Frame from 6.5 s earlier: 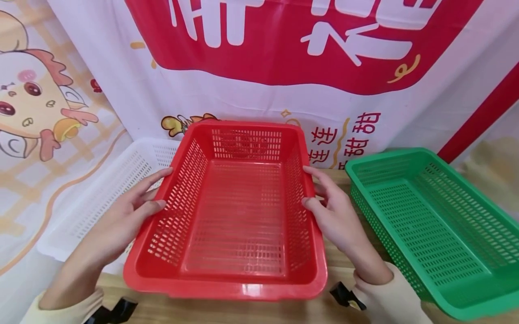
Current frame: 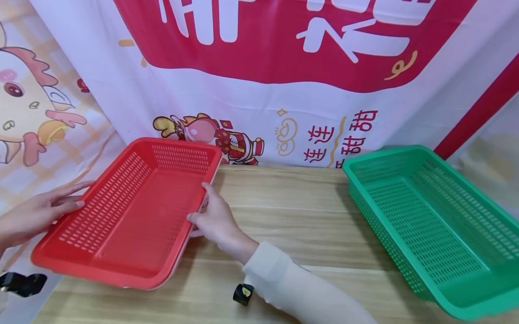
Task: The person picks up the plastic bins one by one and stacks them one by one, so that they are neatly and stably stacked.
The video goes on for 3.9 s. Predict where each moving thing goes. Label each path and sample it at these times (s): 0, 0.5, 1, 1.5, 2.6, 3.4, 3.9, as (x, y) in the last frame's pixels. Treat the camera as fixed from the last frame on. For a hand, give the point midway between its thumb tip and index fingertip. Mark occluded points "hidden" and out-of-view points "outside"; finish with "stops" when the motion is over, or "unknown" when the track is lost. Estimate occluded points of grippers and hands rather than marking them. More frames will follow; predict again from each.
red plastic basket: (141, 212) (165, 214) (198, 216) (232, 216) (281, 215) stops
white plastic basket: (171, 270) (202, 274) hidden hidden hidden hidden hidden
left hand: (86, 189) (107, 195) (139, 200) (173, 202) (221, 200) (222, 201) (225, 207)
right hand: (191, 196) (217, 196) (252, 196) (287, 196) (336, 195) (336, 197) (343, 202)

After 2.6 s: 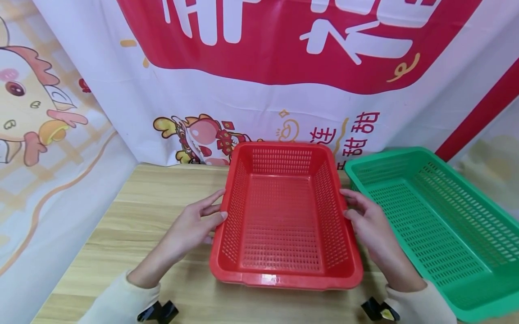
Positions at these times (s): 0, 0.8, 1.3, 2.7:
left hand: (223, 201) (224, 202) (227, 208) (317, 234)
right hand: (338, 197) (338, 199) (345, 204) (419, 216)

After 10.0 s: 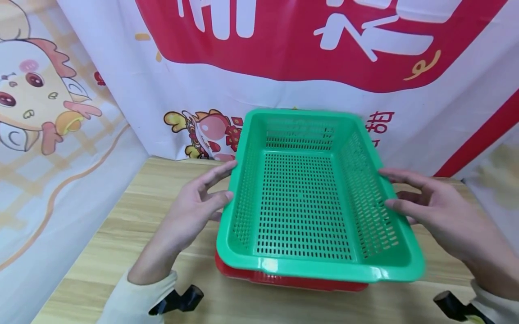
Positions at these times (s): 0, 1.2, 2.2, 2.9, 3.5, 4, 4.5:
green plastic basket: (310, 198) (296, 207) stops
left hand: (232, 176) (228, 191) stops
right hand: (376, 185) (351, 200) stops

